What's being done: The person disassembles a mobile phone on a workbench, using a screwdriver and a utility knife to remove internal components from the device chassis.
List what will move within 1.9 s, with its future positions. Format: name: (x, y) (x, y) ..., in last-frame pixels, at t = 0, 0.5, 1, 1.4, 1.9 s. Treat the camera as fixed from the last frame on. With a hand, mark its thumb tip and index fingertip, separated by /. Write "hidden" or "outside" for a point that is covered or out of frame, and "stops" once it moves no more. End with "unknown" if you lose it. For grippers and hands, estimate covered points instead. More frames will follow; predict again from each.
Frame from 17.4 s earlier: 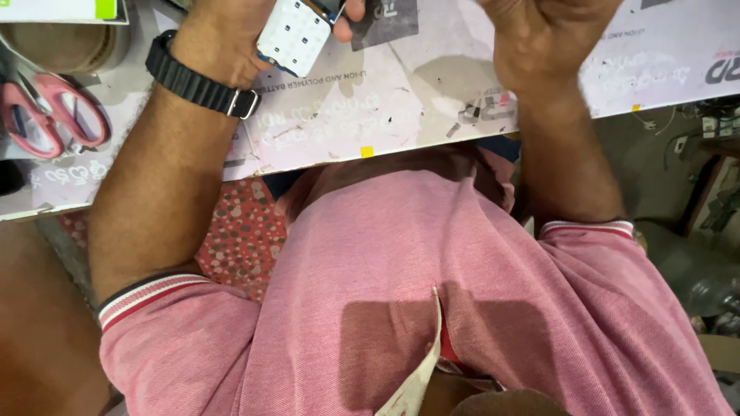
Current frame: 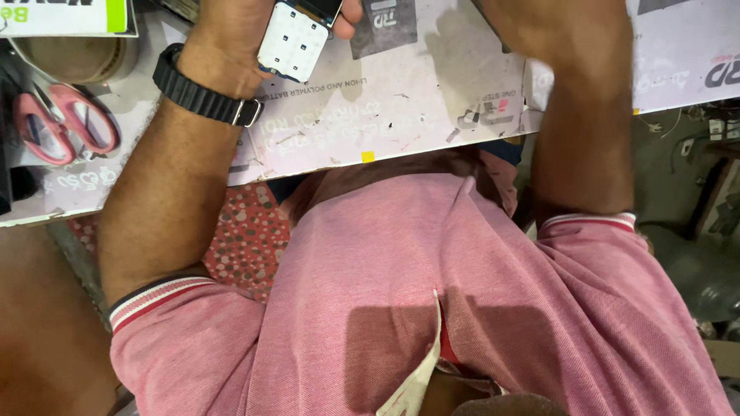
phone circuit board with screen and white keypad: (301, 25) (300, 22) (313, 21) (315, 23) (324, 23)

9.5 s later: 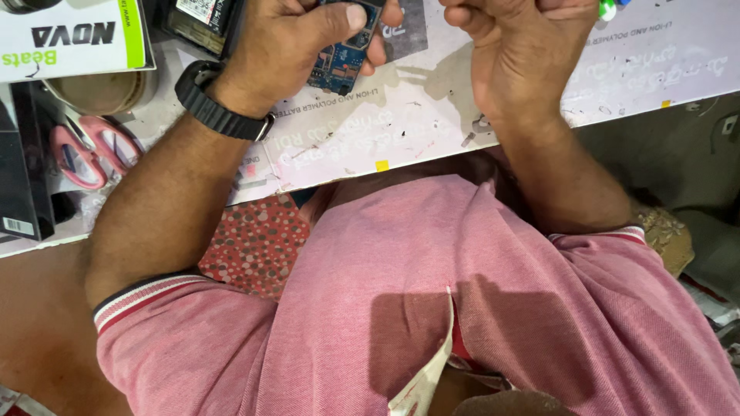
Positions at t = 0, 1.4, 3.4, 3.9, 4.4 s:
phone circuit board with screen and white keypad: (347, 40) (343, 50) (377, 57) (373, 58) (363, 56)
metal tweezers: hidden (539, 17) hidden hidden (512, 35)
left hand: (359, 12)/(379, 10) (354, 12)/(381, 37) (377, 68)/(412, 40) (370, 56)/(401, 54) (363, 36)/(396, 43)
right hand: outside (489, 12)/(478, 7) unknown

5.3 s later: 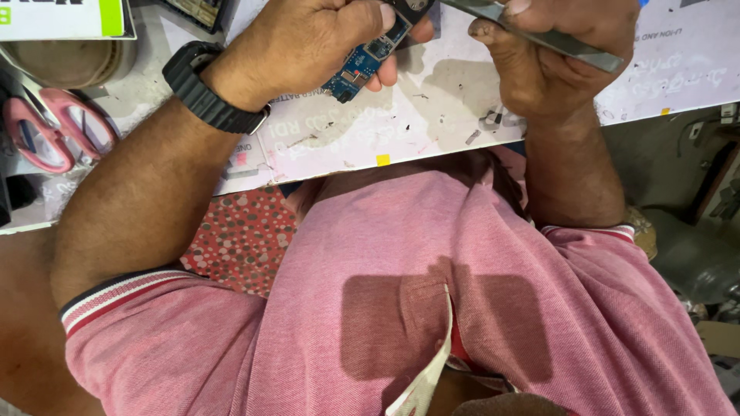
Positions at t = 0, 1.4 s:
phone circuit board with screen and white keypad: (377, 42) (377, 26)
metal tweezers: (532, 31) (474, 13)
left hand: (382, 13)/(416, 27) outside
right hand: (484, 35)/(518, 16) (463, 37)/(485, 30)

